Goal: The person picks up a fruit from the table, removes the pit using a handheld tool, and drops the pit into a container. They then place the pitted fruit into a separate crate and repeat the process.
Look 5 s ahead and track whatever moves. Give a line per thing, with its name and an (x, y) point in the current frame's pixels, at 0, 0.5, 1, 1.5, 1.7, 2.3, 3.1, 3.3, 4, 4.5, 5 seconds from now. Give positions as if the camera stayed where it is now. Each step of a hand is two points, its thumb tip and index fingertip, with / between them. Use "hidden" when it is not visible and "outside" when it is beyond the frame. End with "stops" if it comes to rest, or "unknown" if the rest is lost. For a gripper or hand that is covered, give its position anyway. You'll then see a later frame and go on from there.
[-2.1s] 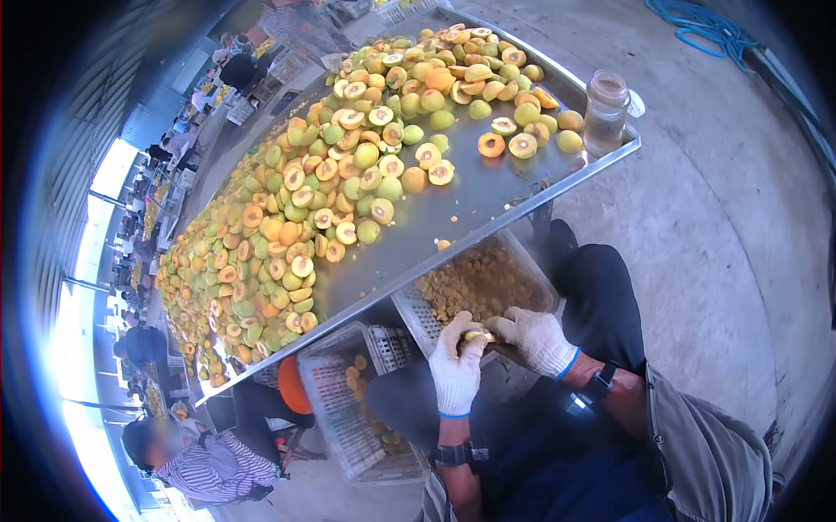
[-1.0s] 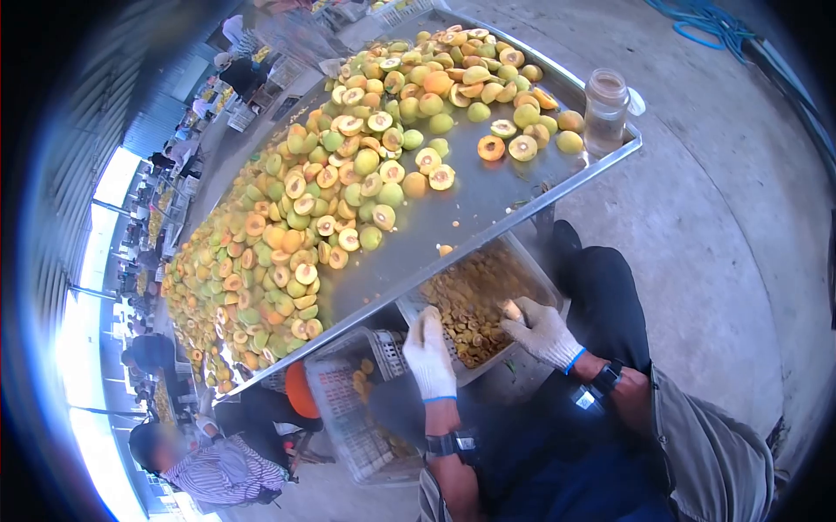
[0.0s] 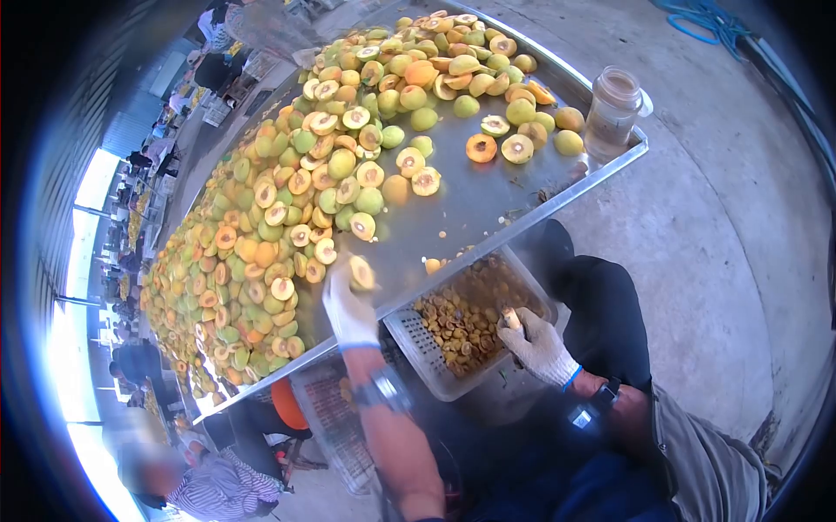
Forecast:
pitting tool with wooden handle: (512, 320) (481, 376) (480, 379) (482, 384) (482, 387) (483, 392) (487, 405) (487, 404) (494, 416) (495, 416) (499, 402)
yellow-green peach half: (362, 273) (450, 372) (458, 377) (465, 381) (465, 389) (463, 394) (467, 411) (468, 411) (487, 413) (490, 418) (491, 402)
left hand: (361, 267)/(360, 258) (422, 363)/(440, 341) (425, 362)/(448, 344) (433, 364)/(458, 350) (439, 369)/(460, 354) (431, 371)/(458, 360) (431, 388)/(470, 374) (429, 383)/(473, 378) (451, 365)/(506, 384) (455, 376)/(505, 390) (469, 366)/(501, 377)
right hand: (503, 331)/(507, 331) (480, 391)/(490, 379) (478, 394)/(487, 373) (478, 401)/(487, 376) (479, 403)/(484, 382) (478, 408)/(488, 386) (484, 421)/(482, 402) (483, 421)/(481, 396) (492, 426)/(504, 445) (492, 422)/(515, 440) (499, 411)/(506, 426)

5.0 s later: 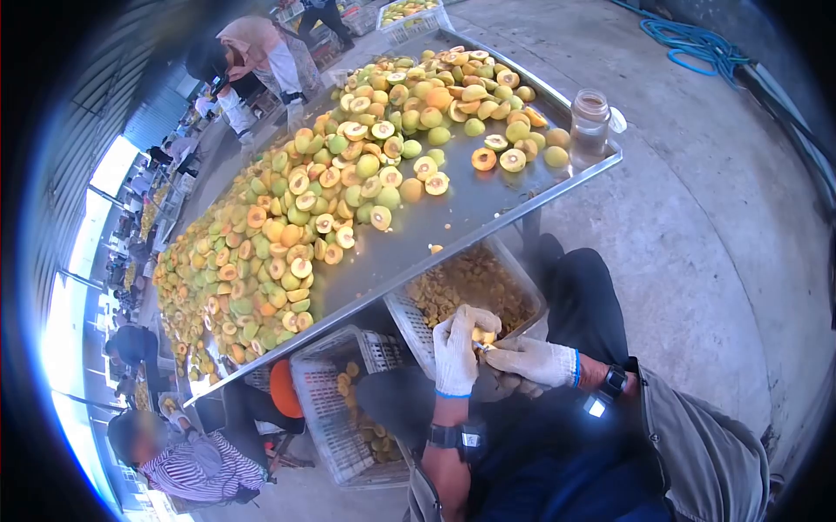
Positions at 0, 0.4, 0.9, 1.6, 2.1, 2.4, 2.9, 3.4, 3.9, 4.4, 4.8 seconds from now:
pitting tool with wooden handle: (489, 348) (491, 345) (496, 336) (474, 340) (482, 348) (485, 334) (482, 315) (473, 323) (462, 328) stops
yellow-green peach half: (380, 218) (380, 218) (380, 218) (380, 218) (380, 218) (380, 218) (382, 212) (392, 226) (426, 313) (446, 317) (442, 320)
left hand: (463, 307)/(491, 325) (455, 307)/(482, 319) (462, 302)/(484, 312) (303, 377)/(310, 373) (469, 336)/(471, 319) (453, 326)/(453, 301) (376, 212)/(373, 221) (394, 222)/(386, 228) (391, 315)/(416, 292) (415, 316)/(433, 297) (416, 313)/(435, 300)
right hand: (488, 355)/(495, 376) (485, 353)/(491, 351) (493, 348)/(506, 340) (478, 331)/(471, 356) (487, 324)/(480, 365) (493, 316)/(485, 357) (489, 309)/(482, 339) (476, 322)/(474, 346) (463, 342)/(472, 336) (463, 334)/(469, 321) (459, 334)/(465, 328)

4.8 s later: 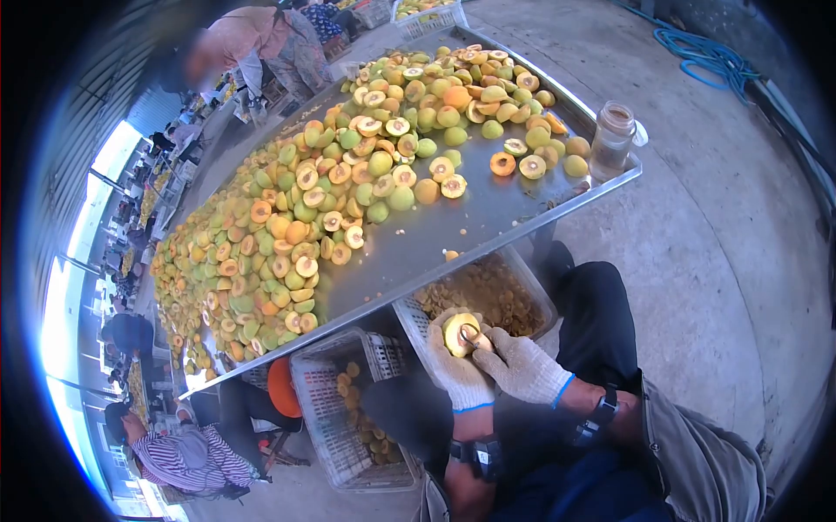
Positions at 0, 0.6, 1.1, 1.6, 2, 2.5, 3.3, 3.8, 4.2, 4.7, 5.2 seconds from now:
pitting tool with wooden handle: (479, 341) (478, 346) (482, 350) (484, 352) (487, 359) (488, 366) (493, 368) (493, 359) (497, 343) (505, 337) (497, 351)
yellow-green peach half: (461, 334) (461, 335) (463, 335) (465, 336) (470, 344) (479, 350) (479, 355) (467, 344) (459, 342) (335, 399) hidden
left hand: (434, 325)/(454, 312) (426, 323)/(459, 315) (432, 316)/(466, 313) (441, 314)/(475, 318) (433, 323)/(485, 328) (448, 314)/(496, 340) (451, 329)/(490, 344) (428, 331)/(463, 323) (424, 326)/(449, 323) (313, 391)/(324, 381) (472, 346)/(470, 341)
right hand: (480, 349)/(483, 341) (476, 357)/(483, 353) (478, 361)/(481, 349) (480, 363)/(483, 353) (481, 371)/(482, 371) (483, 370)/(498, 400) (490, 374)/(514, 392) (495, 373)/(488, 361) (496, 353)/(507, 345) (499, 347)/(494, 352) (505, 332)/(504, 369)

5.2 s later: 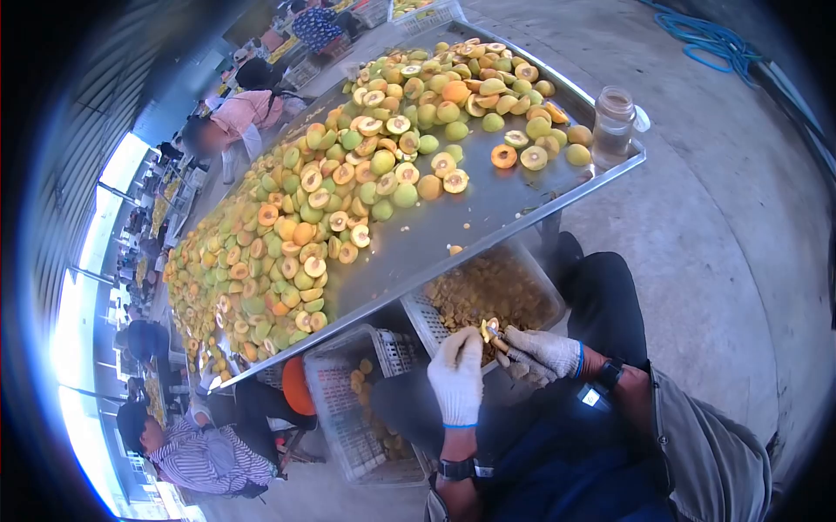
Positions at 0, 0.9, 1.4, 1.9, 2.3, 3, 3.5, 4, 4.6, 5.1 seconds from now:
pitting tool with wooden handle: (500, 345) (504, 327) (506, 318) (499, 317) (500, 315) (498, 321) (497, 324) (497, 328) stops
yellow-green peach half: (405, 194) (405, 194) (405, 194) (406, 191) (400, 213) (470, 317) (477, 318) stops
peach pit: (490, 329) (497, 307) hidden hidden hidden hidden hidden hidden hidden hidden
left hand: (474, 340)/(473, 335) (489, 325)/(484, 322) (460, 307)/(456, 305) (414, 196)/(397, 184) (402, 203)/(405, 207) (448, 304)/(466, 290) (449, 299)/(470, 291) (449, 300)/(472, 298) (446, 299)/(482, 299) (449, 299)/(486, 297)
right hand: (508, 326)/(508, 363) (507, 325)/(507, 353) (510, 316)/(511, 346) (502, 319)/(513, 344) (501, 318)/(506, 339) (497, 330)/(499, 333) (493, 336)/(495, 315) (492, 339)/(497, 313) (496, 345)/(495, 336) (496, 347)/(497, 348)

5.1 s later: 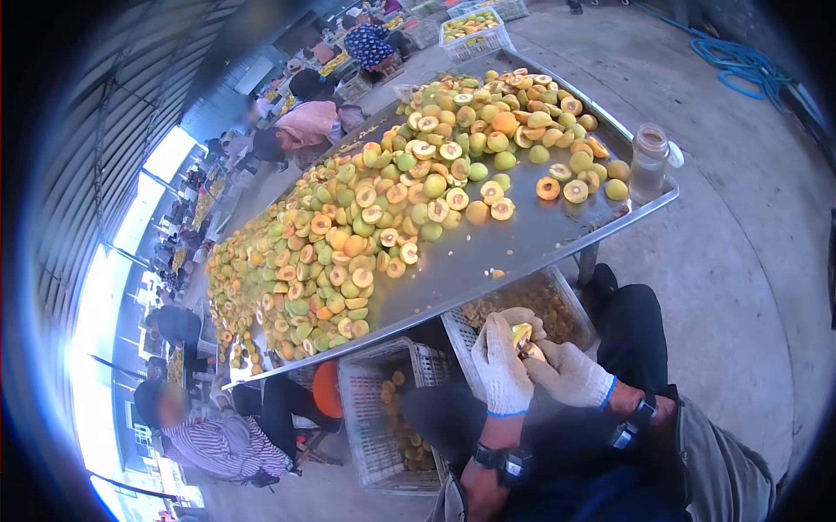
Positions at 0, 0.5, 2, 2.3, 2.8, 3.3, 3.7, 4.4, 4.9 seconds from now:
pitting tool with wooden handle: (533, 351) (532, 360) (533, 374) (533, 356) (540, 350) (541, 351) (540, 347) (553, 339) (572, 315)
yellow-green peach half: (520, 335) (518, 347) (542, 356) (531, 340) (519, 334) hidden hidden hidden hidden
left hand: (492, 315)/(524, 317) (487, 325)/(529, 329) (535, 333)/(552, 353) (514, 311)/(539, 330) (494, 312)/(519, 325) (357, 382)/(346, 379) (542, 349)/(521, 338) (502, 299)/(496, 291) (508, 205)/(492, 206)
right hand: (528, 363)/(529, 365) (524, 375)/(522, 375) (535, 372)/(551, 396) (529, 361)/(534, 383) (536, 356)/(547, 358) (535, 361)/(548, 352) (543, 361)/(546, 343) (549, 350)/(557, 348) (566, 320)/(563, 331)

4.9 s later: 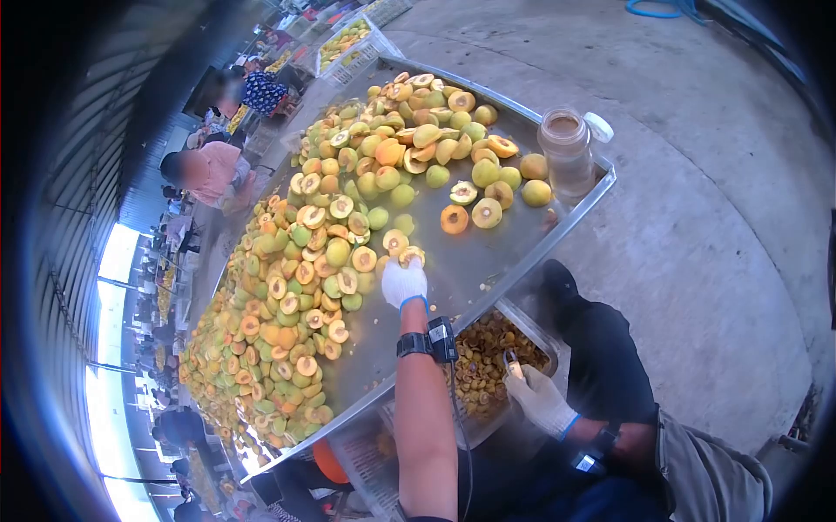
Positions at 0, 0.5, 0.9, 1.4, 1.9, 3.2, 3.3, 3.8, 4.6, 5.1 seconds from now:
pitting tool with wooden handle: (515, 368) (520, 372) (505, 401) (478, 437) (475, 441) (479, 449) (481, 446) (480, 456) (493, 412) (488, 409)
yellow peach half: (411, 257) (410, 366) (457, 418) (462, 432) (461, 435) (462, 444) (461, 444) (466, 450) (396, 467) hidden
left hand: (415, 254)/(400, 259) (412, 370)/(409, 349) (444, 429)/(450, 410) (432, 430)/(454, 413) (433, 433)/(453, 423) (431, 425)/(464, 433) (428, 423)/(465, 432) (434, 430)/(474, 439) (398, 452)/(392, 451) (316, 436)/(313, 428)
right hand: (508, 377)/(509, 387) (511, 379)/(514, 390) (504, 410)/(509, 413) (477, 450)/(492, 440) (471, 452)/(472, 428) (475, 459)/(490, 458) (476, 456)/(489, 454) (476, 462)/(498, 478) (494, 411)/(504, 435) (486, 413)/(500, 431)

